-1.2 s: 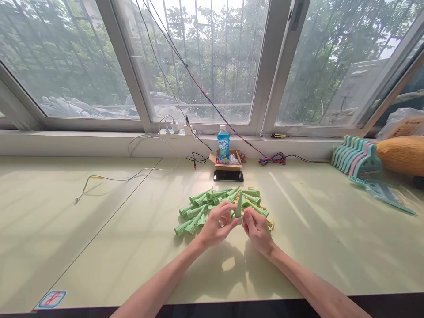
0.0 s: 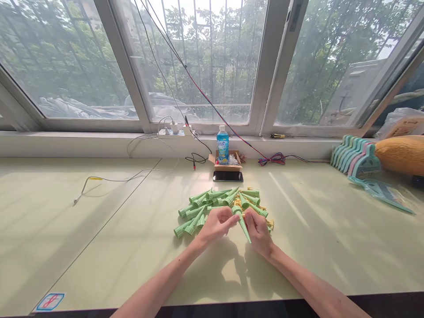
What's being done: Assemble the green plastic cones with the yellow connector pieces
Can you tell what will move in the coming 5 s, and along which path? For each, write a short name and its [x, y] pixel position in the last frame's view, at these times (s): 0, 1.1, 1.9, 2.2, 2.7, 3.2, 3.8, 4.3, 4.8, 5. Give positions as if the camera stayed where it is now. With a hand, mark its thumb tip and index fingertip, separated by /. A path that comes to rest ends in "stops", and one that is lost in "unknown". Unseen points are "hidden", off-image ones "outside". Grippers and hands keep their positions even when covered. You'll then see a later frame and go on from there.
green plastic cone: [242, 223] [235, 216] [240, 213] [241, 210] [236, 215] [238, 219] [242, 219] [235, 217] [238, 218] [240, 217]
left hand: [240, 216]/[232, 225] [231, 206]/[234, 231] [242, 226]/[246, 214] [242, 222]/[244, 209] [234, 206]/[231, 232] [239, 214]/[233, 223] [242, 224]/[242, 213] [229, 206]/[235, 232] [236, 213]/[236, 232] [239, 218]/[232, 231]

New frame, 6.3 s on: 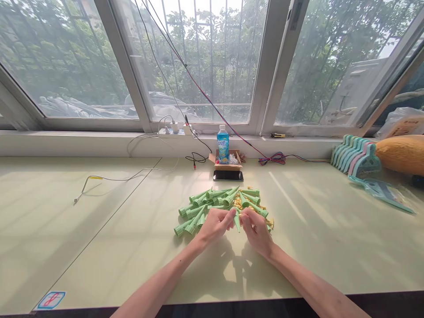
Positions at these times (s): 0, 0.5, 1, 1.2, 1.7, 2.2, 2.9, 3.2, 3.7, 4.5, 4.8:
green plastic cone: [237, 220] [239, 225] [240, 216] [243, 213] [237, 220] [241, 214] [240, 217] [238, 221] [239, 217] [239, 214] [238, 213]
left hand: [236, 209]/[230, 233] [239, 215]/[226, 227] [242, 224]/[243, 217] [239, 217]/[237, 211] [239, 214]/[234, 228] [242, 226]/[241, 222] [243, 219]/[239, 223] [241, 219]/[238, 229] [242, 220]/[239, 222] [240, 216]/[239, 225] [238, 216]/[241, 225]
right hand: [243, 214]/[245, 227] [245, 213]/[248, 230] [245, 209]/[251, 229] [249, 209]/[251, 225] [245, 215]/[247, 228] [246, 210]/[251, 229] [245, 212]/[251, 229] [244, 221]/[251, 236] [244, 214]/[250, 230] [238, 223]/[250, 235] [239, 222]/[248, 235]

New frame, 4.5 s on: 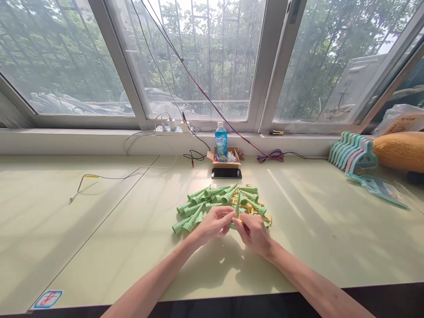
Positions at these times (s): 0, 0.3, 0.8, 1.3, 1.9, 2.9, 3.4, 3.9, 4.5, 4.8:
green plastic cone: [237, 211] [236, 211] [235, 210] [237, 210] [234, 211] [229, 213] [228, 218] stops
left hand: [238, 213]/[237, 223] [236, 213]/[239, 222] [236, 213]/[243, 219] [237, 212]/[235, 228] [238, 215]/[236, 216] [235, 213]/[230, 213] [220, 201]/[224, 215] [222, 201]/[225, 209] [223, 202]/[224, 206] [225, 205]/[224, 211]
right hand: [236, 220]/[248, 232] [236, 219]/[246, 232] [234, 220]/[241, 232] [234, 219]/[242, 230] [255, 203]/[253, 213] [252, 203]/[250, 204] [248, 206]/[248, 208] [249, 205]/[249, 210] [248, 201]/[246, 205] [247, 204]/[244, 208]

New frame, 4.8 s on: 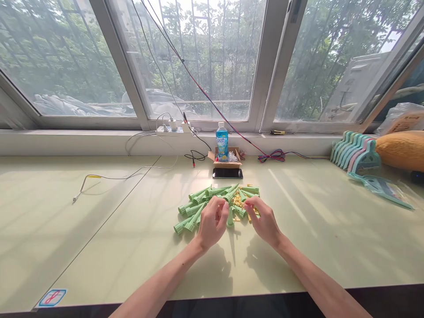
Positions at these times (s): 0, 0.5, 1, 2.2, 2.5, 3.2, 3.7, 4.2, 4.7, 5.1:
small yellow connector piece: hidden hidden hidden [244, 207] [242, 216] [241, 211] [238, 208] [248, 201] stops
left hand: [227, 205]/[226, 212] [227, 205]/[227, 212] [228, 204]/[228, 212] [237, 219]/[237, 218] [240, 219]/[240, 219] [234, 215]/[239, 216] [233, 214]/[238, 213] [236, 214]/[234, 209] [240, 221]/[238, 220] [241, 217]/[239, 221]
right hand: [248, 204]/[245, 208] [252, 201]/[252, 206] [238, 203]/[239, 208] [247, 208]/[245, 210] [247, 211]/[244, 212] [247, 209]/[244, 207] [244, 211]/[241, 210] [250, 204]/[248, 204] stops

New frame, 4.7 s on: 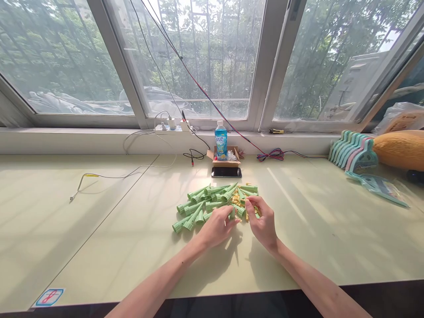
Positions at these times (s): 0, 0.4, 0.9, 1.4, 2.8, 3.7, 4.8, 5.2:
green plastic cone: [232, 214] [232, 212] [221, 203] [222, 205] [222, 207] stops
small yellow connector piece: [246, 200] [246, 200] [243, 201] [238, 204] [232, 211] stops
left hand: [238, 219]/[237, 219] [240, 216]/[237, 220] [230, 198]/[228, 201] [232, 200]/[228, 208] [232, 200]/[227, 211] [232, 202]/[228, 213] stops
right hand: [248, 202]/[246, 203] [247, 202]/[245, 202] [246, 203]/[244, 202] [242, 206]/[241, 206] [236, 213]/[232, 211] [236, 213]/[232, 213] [238, 211]/[240, 223] [234, 215]/[232, 216]

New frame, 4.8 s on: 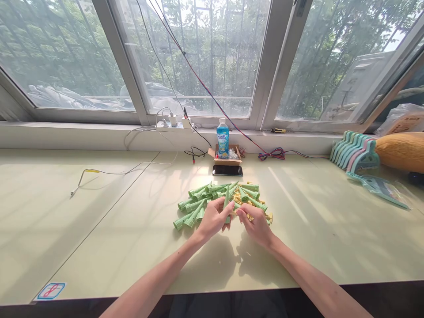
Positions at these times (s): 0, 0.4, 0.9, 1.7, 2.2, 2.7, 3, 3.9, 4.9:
right hand: [239, 209]/[241, 222] [236, 213]/[233, 214] [238, 211]/[238, 223] [235, 214]/[234, 215] [235, 213]/[235, 221] [235, 215]/[234, 213] [235, 214]/[235, 217] stops

